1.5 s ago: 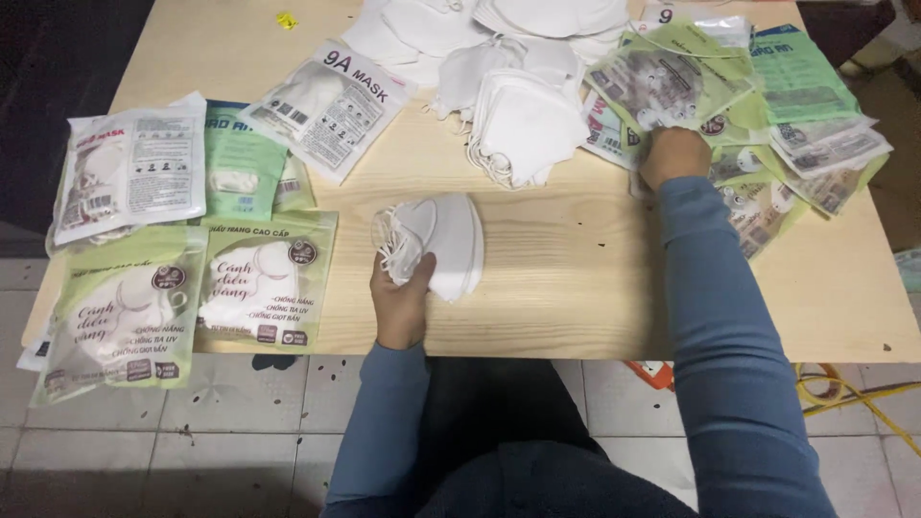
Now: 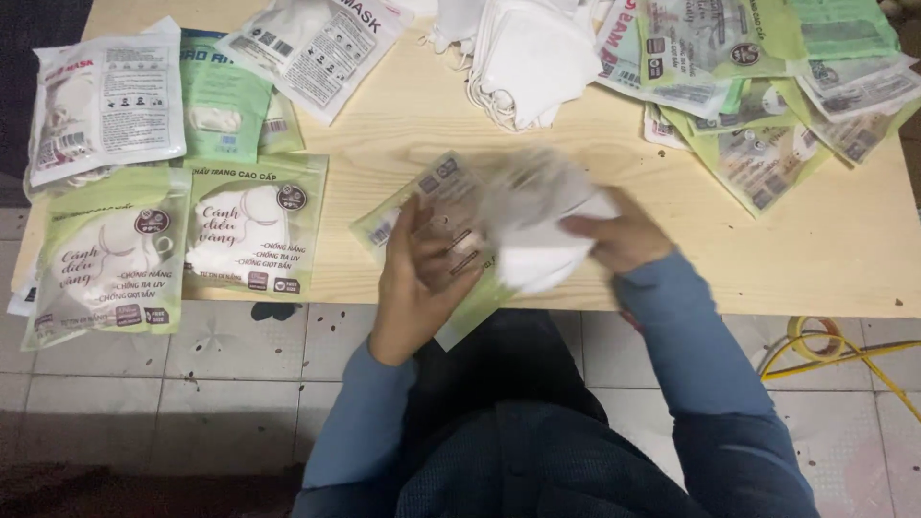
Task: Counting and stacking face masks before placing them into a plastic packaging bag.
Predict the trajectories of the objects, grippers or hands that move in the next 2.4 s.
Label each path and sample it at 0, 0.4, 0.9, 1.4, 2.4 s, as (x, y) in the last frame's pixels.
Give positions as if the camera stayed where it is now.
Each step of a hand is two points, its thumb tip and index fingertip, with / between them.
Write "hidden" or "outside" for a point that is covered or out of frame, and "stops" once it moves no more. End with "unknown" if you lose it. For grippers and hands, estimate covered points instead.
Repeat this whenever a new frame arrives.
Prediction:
stack of white face masks: (544, 219) (624, 202) (502, 253) (507, 239) (477, 227)
light green and clear plastic mask bag: (436, 242) (446, 234) (447, 215) (423, 199) (433, 170)
left hand: (478, 271)/(409, 201) (476, 296)/(478, 268) (481, 239)/(481, 225) (473, 226)/(468, 206) (474, 237)/(480, 213)
right hand: (545, 228)/(546, 187) (629, 213)/(631, 169) (515, 255)/(503, 213) (507, 228)/(499, 199) (490, 214)/(481, 195)

